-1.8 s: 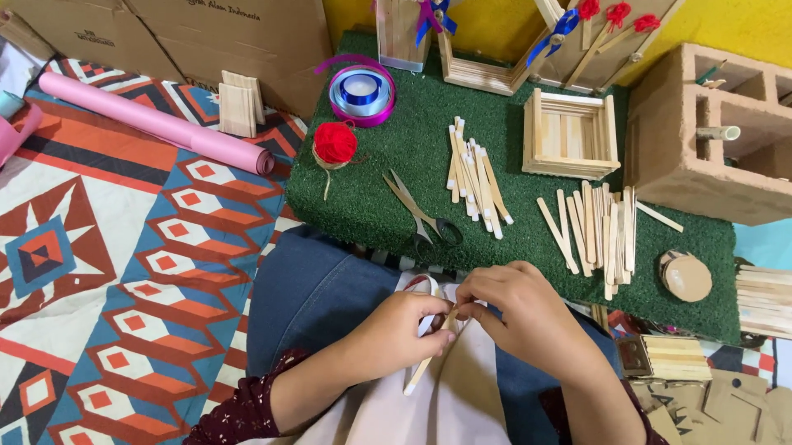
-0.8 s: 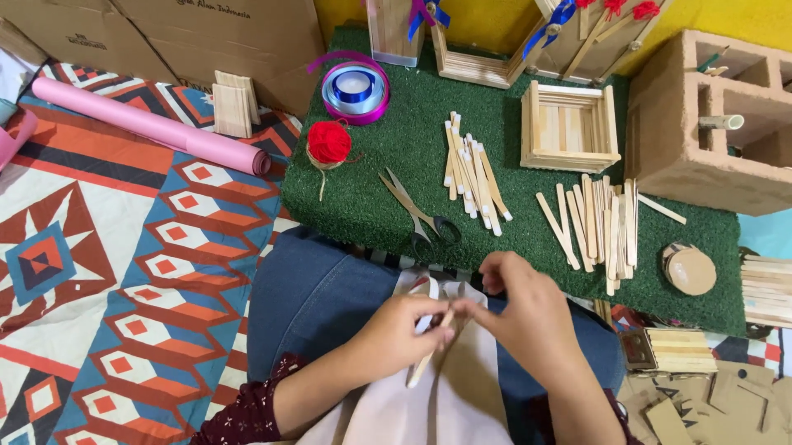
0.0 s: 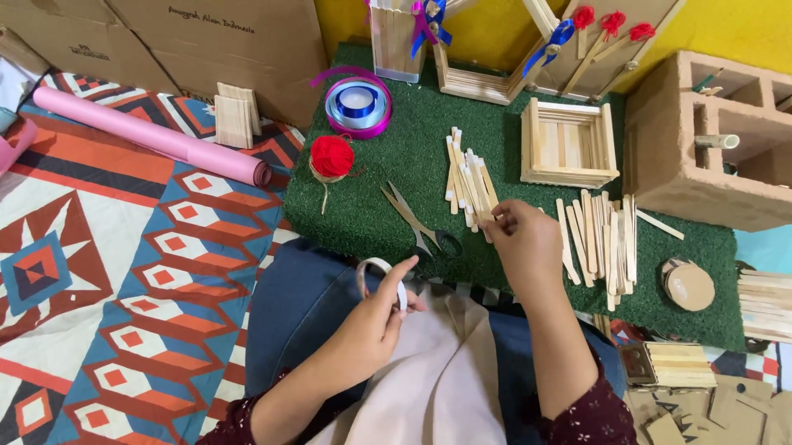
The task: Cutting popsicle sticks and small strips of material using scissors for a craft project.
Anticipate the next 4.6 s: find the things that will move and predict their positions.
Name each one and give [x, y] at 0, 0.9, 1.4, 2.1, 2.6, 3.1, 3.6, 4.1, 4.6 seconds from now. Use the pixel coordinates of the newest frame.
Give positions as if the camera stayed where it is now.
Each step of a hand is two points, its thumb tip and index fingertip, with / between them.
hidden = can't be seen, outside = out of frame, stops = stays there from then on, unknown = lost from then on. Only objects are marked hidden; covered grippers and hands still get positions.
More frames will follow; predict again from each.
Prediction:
black-handled scissors: [416, 226] [436, 225] [452, 301] [450, 317] [452, 320] [444, 312] [453, 259] [420, 234] [419, 234]
white tape roll: [381, 284] [383, 271] [394, 286] [393, 314] [402, 311] [394, 315] [380, 306] [399, 315] [415, 324]
left hand: [397, 317]/[413, 262] [380, 295]/[385, 274] [388, 313]/[398, 286] [396, 319]/[405, 297] [398, 326]/[410, 304] [396, 328]/[407, 298] [379, 317]/[385, 284] [386, 310]/[393, 272] [410, 324]/[415, 274]
right hand: [486, 229]/[494, 218] [450, 267]/[449, 230] [451, 353]/[460, 295] [474, 348]/[460, 306] [470, 345]/[461, 315] [473, 339]/[460, 301] [472, 299]/[473, 249] [430, 269]/[434, 244] [424, 291]/[425, 283]

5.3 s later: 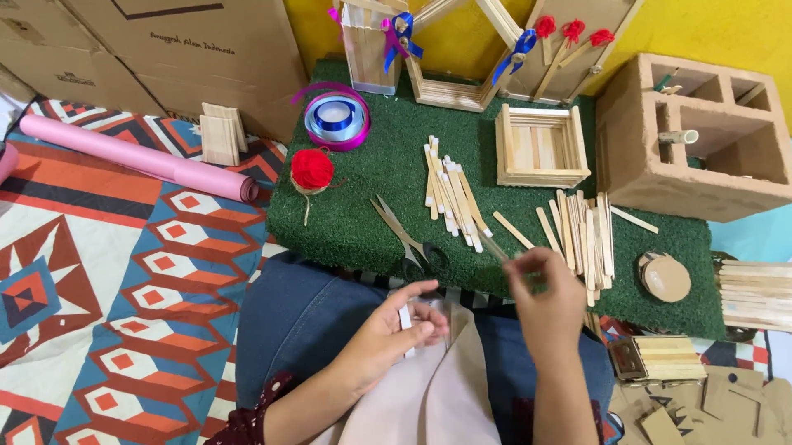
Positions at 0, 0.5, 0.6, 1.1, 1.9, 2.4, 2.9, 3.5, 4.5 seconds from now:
white tape roll: [406, 326] [395, 316] [397, 316] [383, 304] [399, 303] [392, 305] [397, 308] [382, 300] [369, 290]
wooden popsicle stick: [497, 252] [402, 296] [405, 297] [407, 305] [477, 261] [505, 242] stops
left hand: [429, 332]/[435, 284] [401, 292]/[418, 279] [403, 292]/[419, 279] [410, 306]/[424, 288] [423, 332]/[427, 275] [414, 334]/[426, 281] [396, 336]/[405, 271] [390, 341]/[406, 280] [370, 295]/[376, 283]
right hand: [508, 269]/[518, 261] [468, 316]/[468, 314] [459, 319]/[458, 318] [452, 315]/[453, 310] [508, 294]/[513, 286] [519, 277]/[529, 264] [405, 330]/[405, 310] [398, 334]/[396, 319] [430, 274]/[429, 242]

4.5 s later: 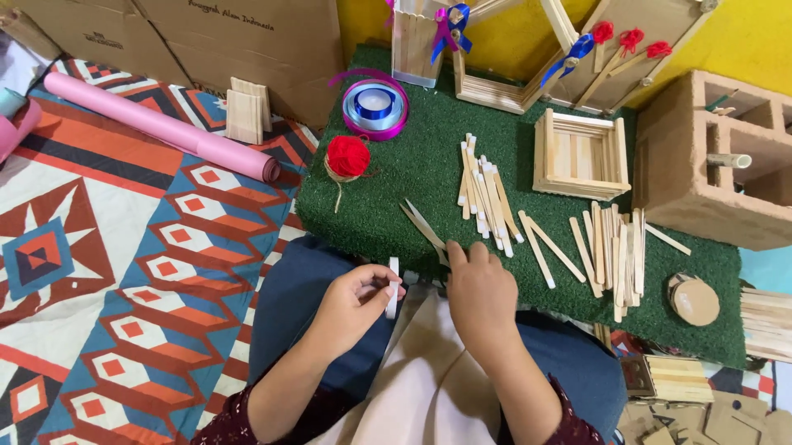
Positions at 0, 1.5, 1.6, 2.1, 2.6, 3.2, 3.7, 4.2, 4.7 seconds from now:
black-handled scissors: [438, 245] [453, 328] [453, 328] [447, 325] [442, 233] [435, 222] stops
white tape roll: [392, 287] [406, 332] [404, 331] [402, 327] [392, 309] [409, 313] [422, 314] [427, 309] [425, 306]
wooden popsicle stick: [537, 250] [537, 250] [537, 250] [537, 250] [537, 250] [537, 250] [537, 250] [518, 264] [430, 341]
left hand: [393, 292]/[400, 280] [412, 327]/[424, 313] [411, 328]/[424, 312] [403, 338]/[424, 318] [394, 306]/[396, 273] [408, 308]/[407, 268] [423, 319]/[414, 255] [437, 326]/[444, 285] [438, 334]/[451, 327]
right hand: [453, 276]/[455, 243] [476, 352]/[458, 332] [471, 353]/[456, 330] [469, 349]/[459, 312] [455, 268]/[466, 240] [414, 273]/[408, 267] [492, 287]/[494, 277] [524, 299]/[555, 282] [486, 334]/[488, 323]

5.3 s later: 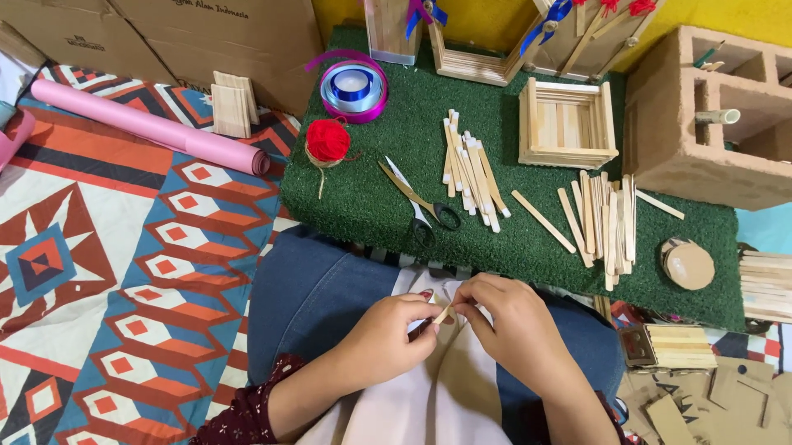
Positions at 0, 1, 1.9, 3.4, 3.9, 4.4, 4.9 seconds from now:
black-handled scissors: [416, 199] [416, 199] [416, 199] [463, 288] [494, 299] [498, 301] [499, 311]
white tape roll: [423, 302] [429, 297] [389, 272] [413, 280] [451, 319] stops
wooden popsicle stick: [438, 319] [428, 332] [478, 192] stops
left hand: [430, 334]/[443, 324] [437, 327]/[457, 308] [401, 302]/[406, 269] [417, 319]/[423, 288] [431, 340]/[438, 309] [425, 331]/[434, 304] [432, 340]/[436, 303]
right hand: [462, 312]/[459, 305] [471, 301]/[482, 275] [485, 214]/[494, 199] [443, 312]/[470, 275] [461, 319]/[489, 289] [470, 312]/[497, 289] [460, 331]/[510, 278]

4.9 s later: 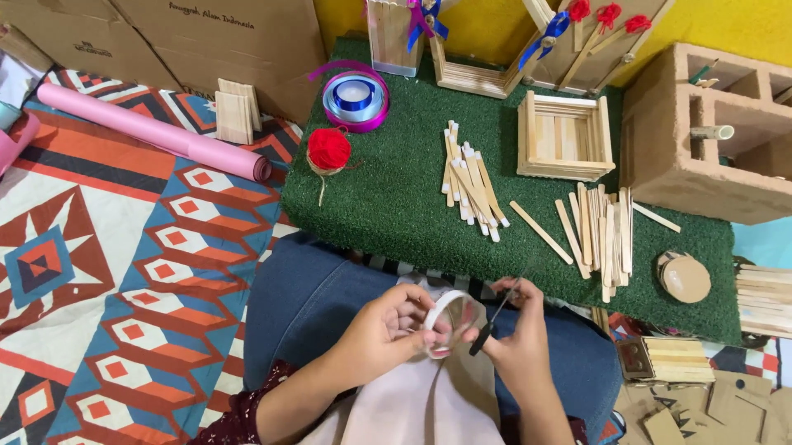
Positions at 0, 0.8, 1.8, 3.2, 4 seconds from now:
black-handled scissors: [495, 315] [468, 335] [462, 327] [425, 222] [425, 222]
white tape roll: [448, 324] [418, 323] [423, 322] [421, 311] [438, 291]
wooden popsicle stick: [541, 232] [541, 232] [541, 232] [541, 232] [423, 303]
left hand: [429, 344]/[433, 307] [415, 334]/[427, 317] [414, 355]/[418, 343] [420, 323]/[401, 252] [438, 317]/[452, 304]
right hand: [457, 335]/[506, 283] [490, 376]/[480, 335] [483, 366]/[473, 317] [460, 294]/[463, 284] [461, 326]/[465, 310]

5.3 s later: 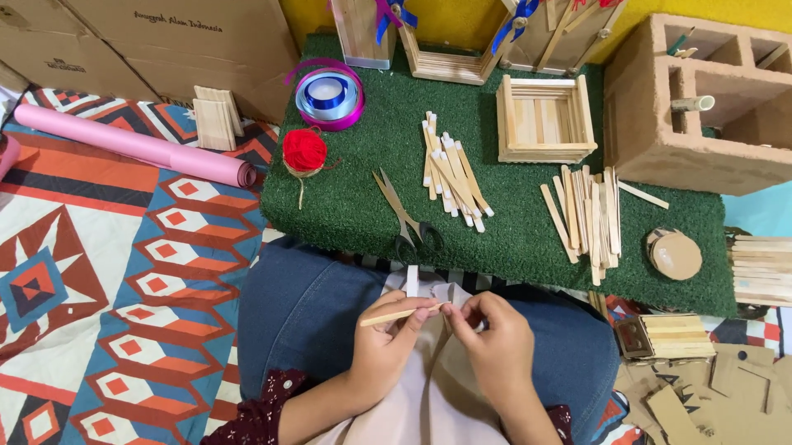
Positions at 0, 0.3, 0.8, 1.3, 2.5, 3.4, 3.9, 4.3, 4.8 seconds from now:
black-handled scissors: [405, 218] [405, 218] [405, 218] [405, 218] [405, 218] [405, 218] [413, 222] [419, 263] [433, 316]
white tape roll: [412, 284] [414, 284] [421, 303] [410, 292] [387, 286] [384, 289] [385, 293] [379, 301] [377, 317]
wooden popsicle stick: [401, 314] [400, 300] [528, 223] [529, 216] stops
left hand: [428, 314]/[437, 302] [420, 306]/[429, 292] [418, 334]/[431, 299] [399, 316]/[409, 298] [410, 325]/[413, 276] [390, 316]/[397, 297] [384, 303]/[391, 285] [377, 304]/[380, 277] [386, 318]/[396, 296]
right hand: [448, 309]/[464, 323] [447, 319]/[454, 298] [536, 264]/[545, 259] [474, 260]/[480, 238] [421, 309]/[422, 301] [433, 262]/[434, 241] [419, 255]/[433, 239] [450, 299]/[431, 250] [446, 350]/[440, 314]

